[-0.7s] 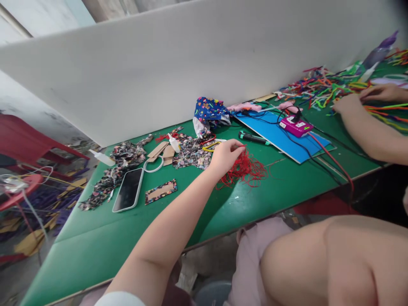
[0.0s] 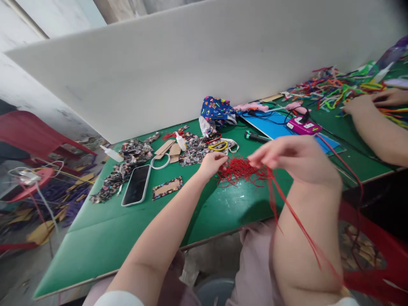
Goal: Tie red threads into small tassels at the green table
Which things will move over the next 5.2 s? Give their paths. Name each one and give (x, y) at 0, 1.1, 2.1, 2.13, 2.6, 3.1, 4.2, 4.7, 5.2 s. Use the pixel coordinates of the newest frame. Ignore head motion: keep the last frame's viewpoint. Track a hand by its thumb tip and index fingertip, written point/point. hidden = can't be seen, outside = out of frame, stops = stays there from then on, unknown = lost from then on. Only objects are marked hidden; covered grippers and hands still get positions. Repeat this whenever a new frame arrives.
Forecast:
small bunch of red threads: (273, 180) (218, 173) (207, 177) (207, 176) (207, 168) (206, 171) (231, 167) (219, 172) (216, 171)
left hand: (228, 157)/(229, 158) (210, 166)/(213, 166) (210, 165)/(212, 167) (210, 164)/(212, 167) (205, 161)/(207, 162) (204, 161)/(207, 160) (228, 177)/(226, 172) (216, 168)/(218, 165) (207, 162)/(207, 161)
right hand: (266, 166)/(267, 165) (219, 166)/(221, 167) (209, 172)/(211, 176) (208, 173)/(210, 177) (207, 175)/(209, 178) (207, 179)/(209, 181) (231, 151)/(233, 153) (219, 165)/(221, 167) (220, 170)/(223, 172)

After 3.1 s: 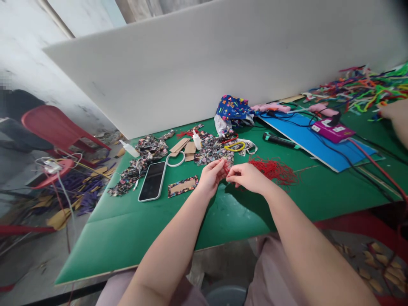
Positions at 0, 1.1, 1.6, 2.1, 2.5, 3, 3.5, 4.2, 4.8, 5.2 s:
small bunch of red threads: (226, 171) (253, 169) (240, 173) (237, 172) (242, 169) (245, 171) (240, 176) (241, 171) (238, 174) (234, 175)
left hand: (225, 160)/(226, 160) (249, 180)/(245, 173) (237, 168)/(238, 166) (229, 162)/(228, 161) (228, 163)/(228, 160) (234, 165)/(234, 158) (239, 170)/(240, 167) (228, 169)/(233, 163) (234, 164)/(240, 170) (233, 162)/(237, 167)
right hand: (227, 179)/(229, 182) (255, 152)/(256, 154) (242, 165)/(243, 168) (241, 171)/(243, 174) (249, 159)/(250, 161) (249, 157)/(250, 158) (241, 166)/(241, 167) (249, 158)/(251, 160) (239, 163)/(240, 165) (233, 171)/(235, 173)

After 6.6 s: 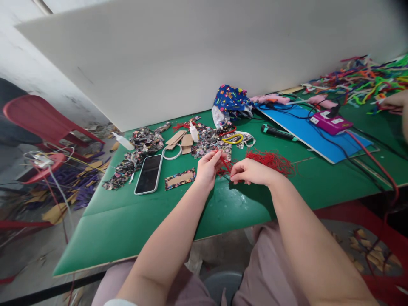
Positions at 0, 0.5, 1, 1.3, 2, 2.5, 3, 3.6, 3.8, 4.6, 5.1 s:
small bunch of red threads: (224, 166) (230, 167) (235, 166) stops
left hand: (223, 151)/(222, 152) (224, 152)/(225, 154) (232, 159)/(234, 157) (233, 159)/(236, 158) (235, 160)/(237, 159) stops
right hand: (232, 180)/(232, 182) (239, 160)/(239, 162) (233, 154)/(233, 153) (232, 155)/(232, 154) (232, 154)/(233, 154) stops

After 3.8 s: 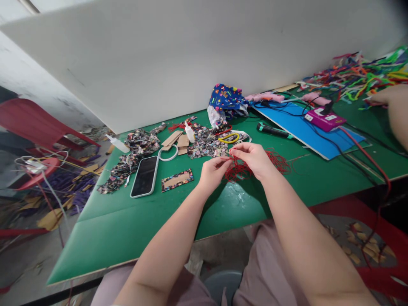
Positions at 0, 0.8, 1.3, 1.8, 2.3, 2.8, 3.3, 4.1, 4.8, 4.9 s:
small bunch of red threads: (233, 166) (234, 166) (234, 166) (233, 167) (233, 168) (234, 170) (234, 170) (235, 164) (245, 162) (238, 164)
left hand: (232, 161)/(233, 160) (232, 161)/(233, 161) (232, 161)/(234, 161) (230, 159)/(231, 158) (228, 161)/(232, 159) (228, 165)/(230, 166) (231, 166)/(230, 169) (228, 160)/(230, 158) (224, 155)/(225, 155) (222, 154)/(223, 152)
right hand: (230, 152)/(231, 151) (230, 152)/(231, 152) (230, 151)/(230, 150) (228, 155)/(229, 154) (227, 156)/(228, 156) (227, 158)/(227, 158) (228, 161)/(228, 161) (234, 145)/(235, 146) (271, 126)/(272, 130) (252, 135)/(254, 136)

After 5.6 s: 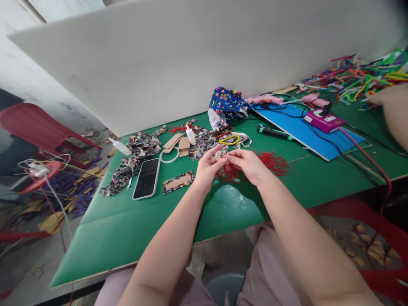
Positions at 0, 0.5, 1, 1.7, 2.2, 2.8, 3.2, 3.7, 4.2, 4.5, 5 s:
left hand: (227, 159)/(221, 145) (229, 161)/(223, 147) (234, 166)/(225, 146) (230, 160)/(228, 157) (224, 155)/(223, 155) (228, 160)/(229, 160) (236, 163)/(234, 153) (228, 157)/(231, 159) unknown
right hand: (224, 157)/(225, 158) (224, 156)/(226, 160) (227, 162)/(227, 163) (226, 156)/(228, 161) (226, 155)/(230, 160) (227, 153)/(229, 156) (227, 151)/(228, 154) (225, 149)/(227, 152) (222, 154)/(221, 154) (223, 154)/(224, 152) (228, 150)/(229, 148)

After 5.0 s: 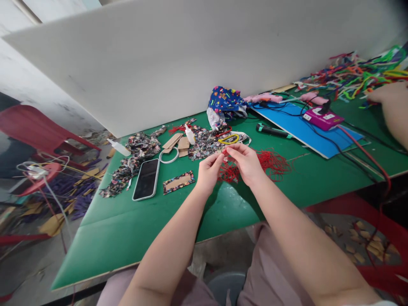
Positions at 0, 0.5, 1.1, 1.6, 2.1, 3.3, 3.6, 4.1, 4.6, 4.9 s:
right hand: (228, 149)/(228, 147) (233, 149)/(229, 150) (231, 151)/(233, 154) (232, 149)/(232, 153) (232, 148)/(233, 153) (236, 143)/(235, 149) (229, 153)/(228, 153) (236, 143)/(236, 151) (222, 157)/(217, 153) (224, 155)/(221, 151)

